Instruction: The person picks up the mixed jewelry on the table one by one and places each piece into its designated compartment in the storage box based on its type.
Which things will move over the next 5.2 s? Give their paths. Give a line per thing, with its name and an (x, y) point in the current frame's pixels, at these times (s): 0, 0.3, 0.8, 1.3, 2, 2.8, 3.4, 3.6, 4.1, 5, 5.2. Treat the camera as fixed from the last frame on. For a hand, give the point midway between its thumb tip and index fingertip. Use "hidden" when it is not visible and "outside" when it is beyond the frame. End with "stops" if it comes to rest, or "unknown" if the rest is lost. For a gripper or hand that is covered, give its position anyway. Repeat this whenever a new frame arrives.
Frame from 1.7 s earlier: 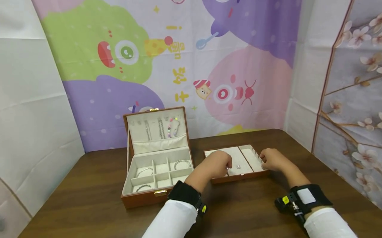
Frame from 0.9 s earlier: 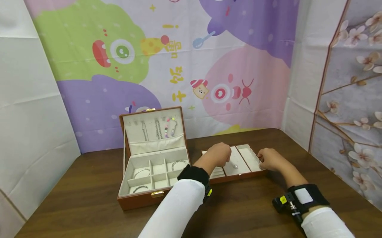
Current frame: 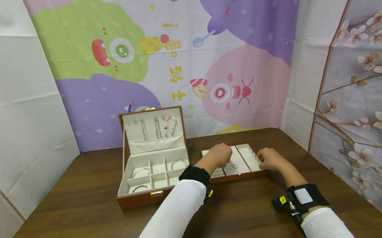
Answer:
silver pearl earring: hidden hidden hidden hidden (226, 165) (226, 165) (226, 165) (226, 165) (220, 156) (178, 158) (171, 157)
brown jewelry tray with cream lining: (235, 161) (235, 161) (235, 161) (235, 161) (235, 161) (235, 161) (231, 162) (232, 162) (227, 154) (187, 154) (179, 153)
left hand: (222, 159) (223, 160) (223, 162) (224, 161) (214, 157) (204, 154) (202, 159) (204, 157) (195, 149) (156, 150) (148, 149)
right hand: (254, 160) (254, 160) (254, 160) (254, 160) (253, 153) (248, 152) (251, 156) (251, 157) (249, 150) (212, 148) (206, 147)

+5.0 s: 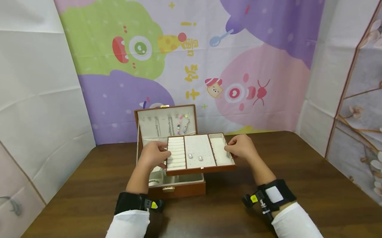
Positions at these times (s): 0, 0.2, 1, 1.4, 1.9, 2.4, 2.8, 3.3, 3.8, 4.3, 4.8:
silver pearl earring: (190, 156) (183, 155) (160, 162) (159, 165) (159, 168) stops
brown jewelry tray with cream lining: (199, 153) (192, 151) (168, 158) (167, 162) (167, 164) (166, 167) stops
left hand: (168, 146) (161, 146) (142, 156) (141, 160) (141, 160) (142, 163) (143, 151) (136, 127) (136, 113) (138, 114) (133, 115)
right hand: (224, 148) (218, 147) (197, 153) (196, 156) (197, 158) (196, 161) (195, 158) (201, 140) (197, 117) (192, 117) (193, 116)

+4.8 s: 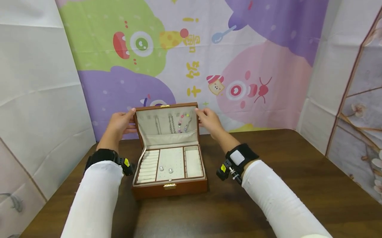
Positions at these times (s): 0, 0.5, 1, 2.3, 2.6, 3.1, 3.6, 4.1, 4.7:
left hand: (134, 112) (133, 116) (132, 123) (130, 148) (131, 152) (132, 164) (134, 174) (135, 175) (137, 154)
right hand: (195, 113) (197, 112) (199, 120) (200, 142) (200, 145) (199, 155) (200, 165) (201, 168) (201, 151)

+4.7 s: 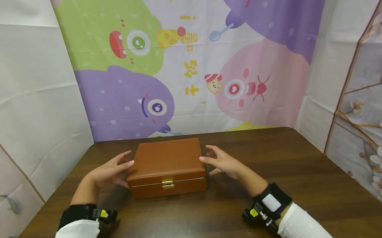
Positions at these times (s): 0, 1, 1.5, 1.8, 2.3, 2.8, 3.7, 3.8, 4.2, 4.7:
brown leather jewelry box: (168, 167) (188, 164) (206, 161) stops
left hand: (135, 154) (162, 156) (179, 153) (179, 152) (196, 162) (201, 166) stops
right hand: (200, 150) (215, 152) (229, 151) (230, 152) (216, 155) (210, 164) stops

